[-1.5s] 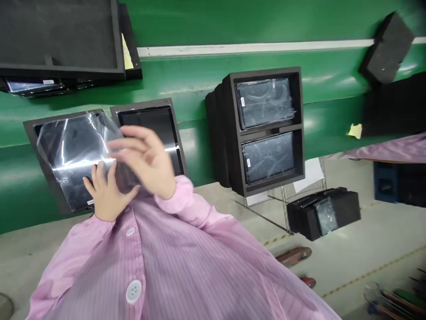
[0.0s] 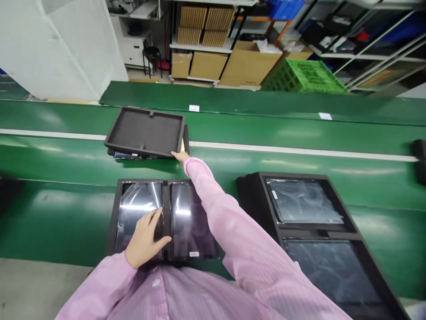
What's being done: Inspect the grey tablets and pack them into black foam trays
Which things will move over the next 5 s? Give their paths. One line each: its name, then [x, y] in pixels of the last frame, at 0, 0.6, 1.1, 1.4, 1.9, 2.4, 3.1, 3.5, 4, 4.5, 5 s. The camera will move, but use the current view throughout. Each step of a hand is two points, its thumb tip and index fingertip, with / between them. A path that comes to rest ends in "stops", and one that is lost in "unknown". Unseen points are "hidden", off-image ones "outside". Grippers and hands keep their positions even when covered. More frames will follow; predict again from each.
black foam tray: [155, 136] [146, 126] [145, 132] [147, 129] [151, 135] stops
yellow sticker strip: [182, 147] [182, 147] [184, 146] [184, 147] [205, 131] [186, 151] [189, 152] [192, 157] [159, 154] [153, 153] [156, 155]
left hand: [165, 231]/[159, 207] [150, 148]/[151, 144] [143, 155]/[144, 154] [144, 154]/[143, 152] [153, 158]/[154, 156] [187, 145]/[188, 150] [193, 153]/[191, 148] [196, 159]/[194, 153] [163, 151]/[163, 149] [155, 145]/[140, 135] [201, 191]/[194, 180]

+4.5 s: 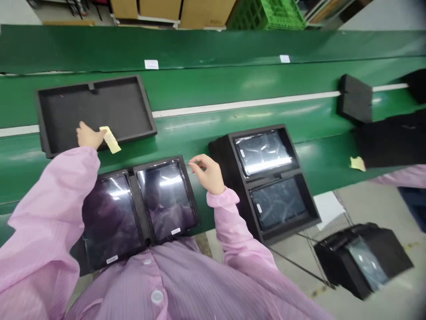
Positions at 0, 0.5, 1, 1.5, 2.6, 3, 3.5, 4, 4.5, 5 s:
grey tablet in clear film: [166, 200] [173, 203] [171, 205] [173, 211] [178, 218] [177, 217] [178, 217] [172, 210] [121, 102] [121, 103]
left hand: [106, 128]/[81, 119] [172, 172]/[164, 160] [172, 165]/[166, 163] [176, 158]/[164, 165] [171, 154]/[158, 170] [169, 154]/[158, 170] [170, 156]/[160, 170] [151, 159]/[146, 156] [97, 237]/[77, 231] [98, 235]/[81, 233]
right hand: [191, 164]/[192, 166] [195, 198]/[193, 200] [185, 213]/[192, 203] [191, 222]/[202, 212] [199, 236]/[196, 239] [199, 234]/[196, 240] [197, 236]/[199, 231] [189, 230]/[189, 230] [137, 108]/[139, 110] [135, 110]/[138, 110]

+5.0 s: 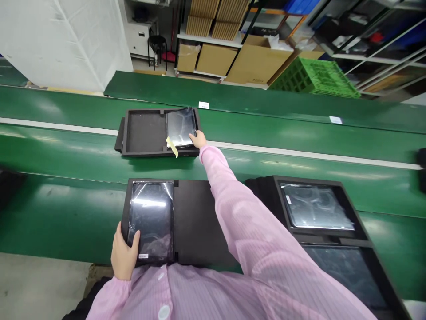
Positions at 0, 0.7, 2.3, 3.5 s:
right hand: [189, 134]/[191, 135] [187, 139]/[189, 135] [196, 140]/[201, 135] outside

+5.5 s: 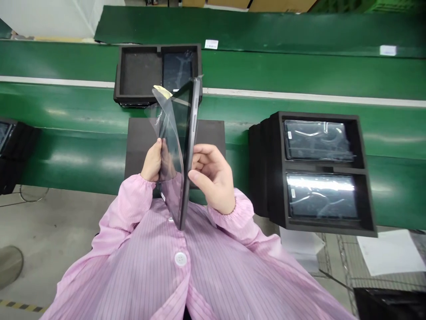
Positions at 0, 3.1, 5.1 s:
grey tablet in clear film: [181, 153] [185, 174] [173, 151]
left hand: [160, 134]/[165, 151] [163, 112]/[166, 124] unknown
right hand: [184, 174]/[191, 152] [192, 241]/[184, 152] [163, 203]/[166, 172]

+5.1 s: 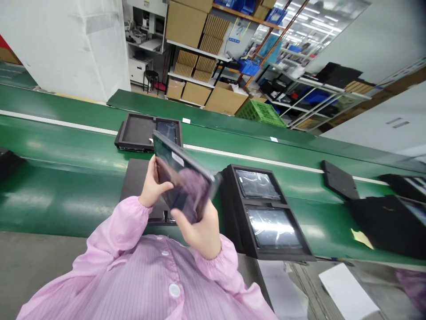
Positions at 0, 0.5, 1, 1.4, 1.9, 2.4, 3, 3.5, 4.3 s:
grey tablet in clear film: [184, 176] [178, 199] [182, 192] [184, 182] [184, 175] [179, 179] [167, 176] [148, 184] [183, 149]
flat black foam divider: [140, 182] [140, 182] [140, 182] [140, 182] [140, 182] [140, 182] [164, 189] [180, 169] [206, 134]
right hand: [177, 208]/[181, 186] [168, 203]/[164, 189] [188, 204]/[182, 206] [208, 192]/[204, 191] [155, 230]/[156, 238] [213, 187]/[215, 183] [170, 204]/[166, 188] [138, 212]/[126, 208] [194, 178]/[192, 177]

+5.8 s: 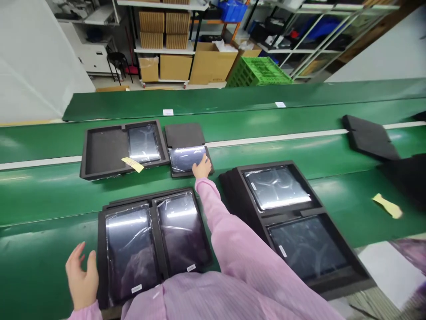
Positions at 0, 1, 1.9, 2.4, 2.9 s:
flat black foam divider: [186, 142] [181, 151] stops
clear plastic film: [131, 252] [131, 252] [127, 253] outside [97, 292]
right hand: [196, 165]/[205, 155] [168, 241]/[167, 221] [142, 207]/[142, 205] outside [113, 270]/[116, 267]

